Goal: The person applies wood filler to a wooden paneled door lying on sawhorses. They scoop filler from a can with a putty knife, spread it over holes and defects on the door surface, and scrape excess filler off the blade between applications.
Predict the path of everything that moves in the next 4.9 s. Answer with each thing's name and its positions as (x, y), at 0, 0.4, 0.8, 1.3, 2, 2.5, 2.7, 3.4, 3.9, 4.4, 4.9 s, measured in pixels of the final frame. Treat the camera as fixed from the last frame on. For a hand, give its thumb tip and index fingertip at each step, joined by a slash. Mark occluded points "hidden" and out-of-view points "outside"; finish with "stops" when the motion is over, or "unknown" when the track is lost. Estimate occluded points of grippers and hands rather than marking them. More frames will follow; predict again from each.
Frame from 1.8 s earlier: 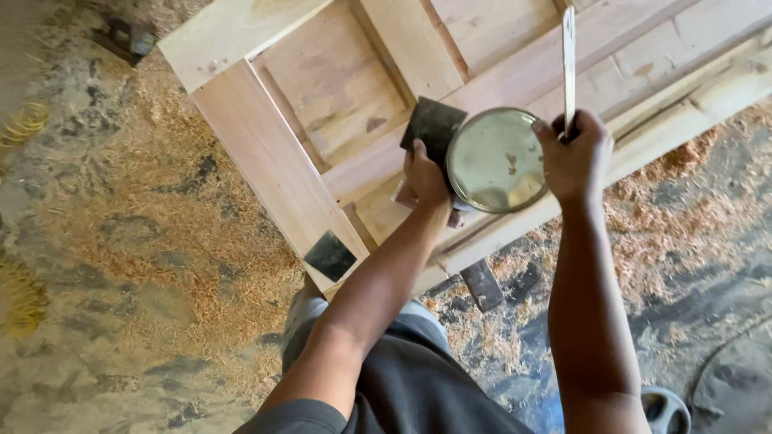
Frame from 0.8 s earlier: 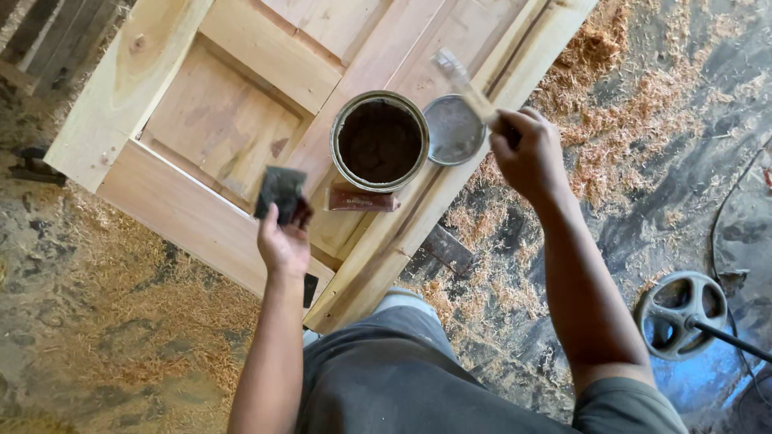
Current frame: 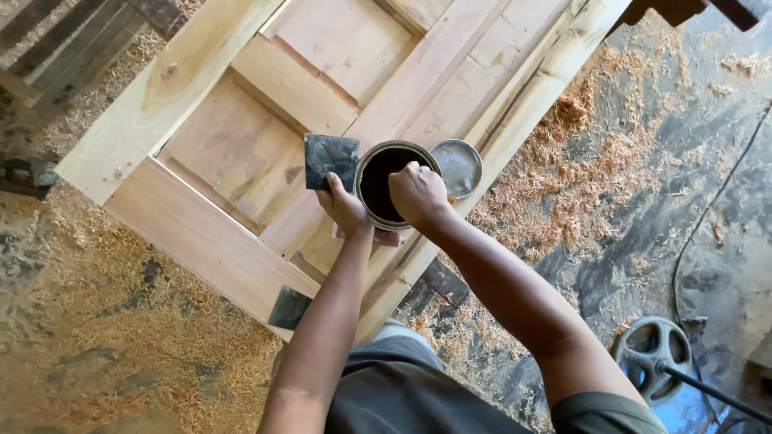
flat wooden stick: (419, 165) (393, 177) (394, 174) (393, 174) (404, 173) (412, 213) (413, 215) (428, 210) (430, 211) (456, 169) (407, 186)
dark square metal scraper: (330, 163) (335, 159) (333, 160) (334, 162) (334, 160) (345, 209) (350, 210) (354, 211) (345, 211) (331, 224) (319, 228)
left hand: (327, 170)/(326, 160) (329, 169)/(330, 159) (327, 168)/(329, 160) (329, 172)/(329, 161) (325, 169)/(325, 159) (328, 216)/(332, 201) (331, 216)/(335, 202) (335, 214)/(341, 196) (324, 211)/(336, 196) (314, 231)/(315, 212) (302, 235)/(303, 222)
right hand: (403, 188)/(406, 188) (411, 197)/(409, 194) (417, 193)/(413, 195) (407, 191)/(406, 190) (426, 197)/(422, 199) (450, 234)/(436, 219) (452, 230)/(433, 218) (492, 217)/(467, 215) (477, 220)/(457, 209) (412, 179)/(413, 183) (438, 169)/(436, 175)

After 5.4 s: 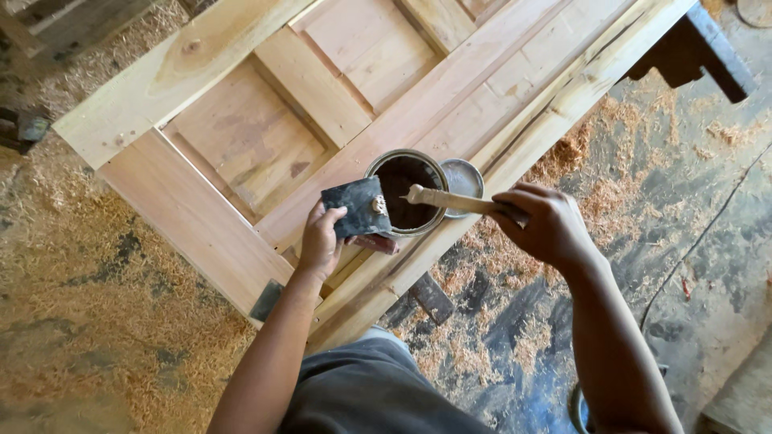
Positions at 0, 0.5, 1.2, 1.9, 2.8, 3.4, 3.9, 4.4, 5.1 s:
flat wooden stick: (461, 203) (451, 203) (464, 208) (447, 218) (432, 194) (402, 198) (466, 199) (454, 205) (443, 204)
dark square metal scraper: (356, 207) (391, 198) (381, 191) (371, 189) (326, 206) (312, 233) (378, 200) (391, 192) (367, 193)
left hand: (342, 209)/(345, 196) (373, 199)/(383, 183) (358, 193)/(372, 202) (350, 193)/(357, 200) (308, 204)/(321, 195) (295, 234)/(301, 224) (362, 200)/(368, 188) (368, 189)/(380, 199) (345, 195)/(358, 210)
right hand: (492, 211)/(495, 201) (492, 230)/(479, 215) (521, 233)/(497, 221) (484, 239)/(473, 227) (479, 203)/(463, 201) (430, 184)/(420, 190) (514, 203)/(504, 198) (498, 234)/(488, 226) (488, 231)/(483, 227)

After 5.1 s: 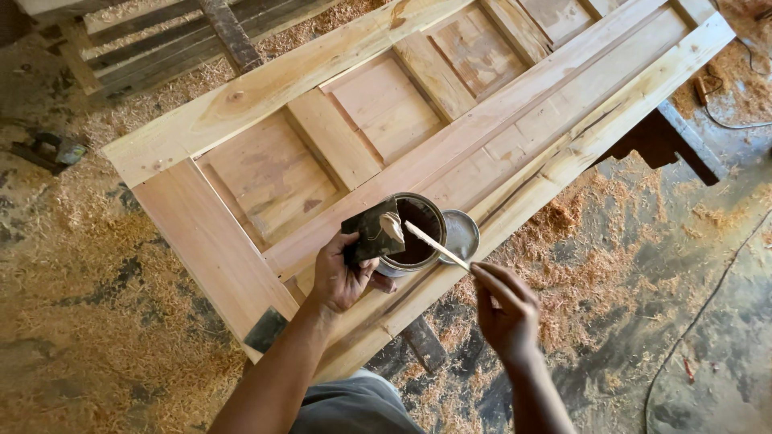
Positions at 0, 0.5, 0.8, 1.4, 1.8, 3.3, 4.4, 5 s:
metal filler can: (413, 231) (413, 231) (413, 231) (413, 231) (413, 231) (405, 240) (428, 170) (428, 170)
round metal can lid: (458, 235) (458, 235) (483, 246) (470, 233) (409, 234) (410, 233) (455, 142) (455, 142)
flat wooden stick: (440, 247) (491, 262) (497, 251) (424, 256) (369, 254) (410, 239) (461, 154) (461, 154)
dark square metal scraper: (373, 233) (334, 261) (307, 293) (272, 288) (220, 311) (365, 238) (341, 191) (250, 259)
dark square metal scraper: (265, 330) (265, 330) (265, 330) (265, 330) (265, 330) (265, 330) (265, 330) (287, 322)
left hand: (353, 233)/(363, 247) (304, 262)/(317, 253) (276, 293)/(294, 285) (249, 289)/(260, 292) (206, 308)/(226, 303) (341, 239)/(353, 226) (313, 191)/(325, 184) (249, 261)/(250, 251)
right hand: (480, 274)/(475, 270) (475, 256)/(474, 267) (473, 255)/(481, 263) (447, 260)/(444, 268) (391, 256)/(390, 257) (452, 225)/(427, 230) (435, 236)/(427, 239) (284, 332)/(307, 297)

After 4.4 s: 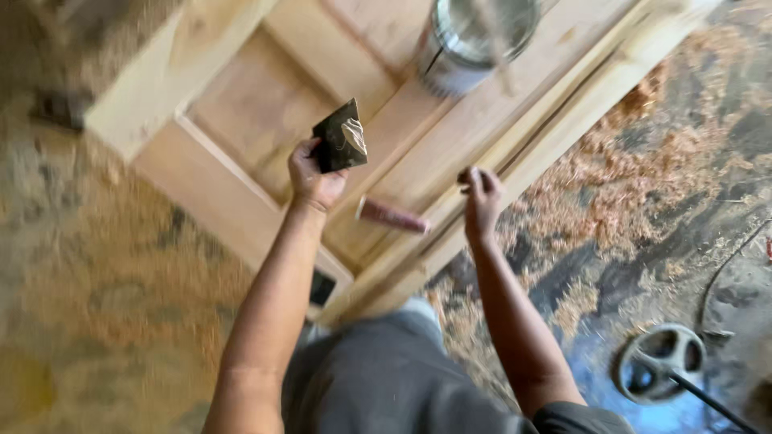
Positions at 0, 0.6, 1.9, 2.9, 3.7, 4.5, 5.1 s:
dark square metal scraper: (340, 137) (277, 213) (303, 227) stops
dark square metal scraper: (321, 288) (318, 273) (438, 302) (434, 398) (421, 369) outside outside
dark red hardener tube: (392, 216) (392, 216) (399, 222) (388, 378) (369, 370) outside (378, 426)
left hand: (314, 130)/(327, 118) (268, 215)/(267, 202) (415, 225)/(425, 205) (383, 371)/(388, 363) (363, 356)/(367, 359) (377, 412)/(383, 404) (372, 394)/(377, 398)
right hand: (469, 165)/(459, 168) (319, 281)/(334, 245) (452, 289)/(448, 284) (432, 405)/(435, 394) (424, 344)/(414, 333) outside outside/(428, 431)

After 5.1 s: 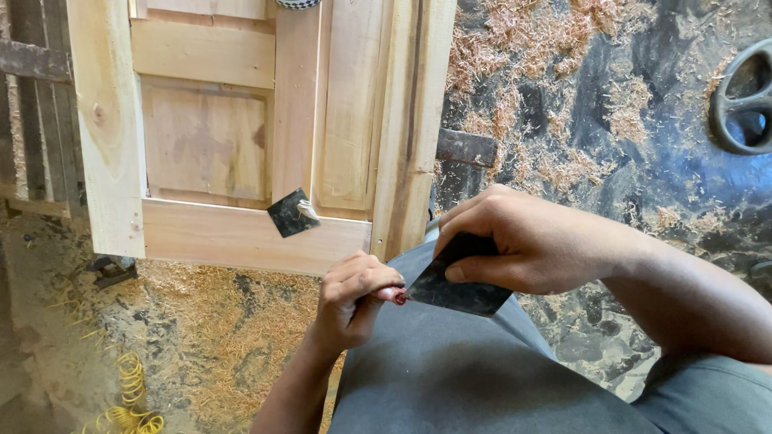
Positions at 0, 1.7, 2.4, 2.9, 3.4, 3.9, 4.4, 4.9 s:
dark square metal scraper: (293, 212) (293, 212) (293, 212) (293, 212) (290, 203) (307, 225) (319, 275) (301, 288)
dark square metal scraper: (464, 277) (458, 209) (471, 185) (477, 174) (453, 202) (433, 230) (375, 222) (353, 252)
dark red hardener tube: (386, 293) (331, 155) (272, 22) outside stops
left hand: (395, 283)/(397, 281) (357, 157)/(329, 133) unknown
right hand: (452, 278)/(440, 270) (457, 187)/(447, 179) (475, 165)/(468, 163) (479, 158)/(472, 156) (452, 184)/(448, 179) (428, 224)/(421, 212) (358, 216)/(350, 202) (340, 252)/(334, 241)

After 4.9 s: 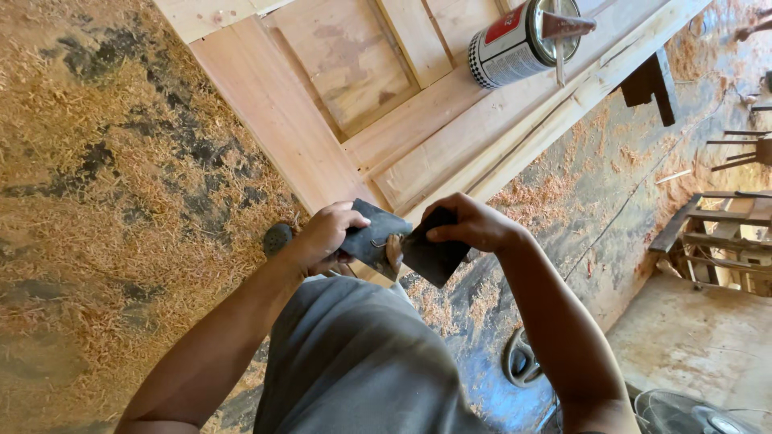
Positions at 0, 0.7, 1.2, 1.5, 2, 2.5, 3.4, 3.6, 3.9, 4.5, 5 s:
dark square metal scraper: (376, 237) (396, 237) (393, 239) (404, 249) (425, 270) (406, 286) (269, 210) (263, 200) (255, 173) (260, 51) (300, 57)
dark square metal scraper: (434, 248) (410, 245) (415, 269) (436, 258) (461, 314) (447, 303) (298, 267) (277, 244) (283, 234) (338, 96) (382, 94)
left hand: (362, 219)/(365, 223) (385, 222)/(389, 228) (379, 225)/(387, 228) (383, 228)/(390, 232) (395, 249)/(403, 248) (371, 266)/(378, 257) (255, 195)/(269, 192) (254, 183)/(270, 182) (246, 159)/(260, 159) (228, 61)/(236, 72) (266, 57)/(266, 67)
right hand: (429, 241)/(421, 229) (430, 268)/(423, 260) (434, 270)/(422, 271) (446, 277)/(435, 278) (463, 307)/(459, 303) (453, 301)/(452, 306) (328, 263)/(310, 253) (296, 232)/(267, 223) (281, 199)/(271, 189) (340, 123)/(329, 89) (379, 122)/(366, 84)

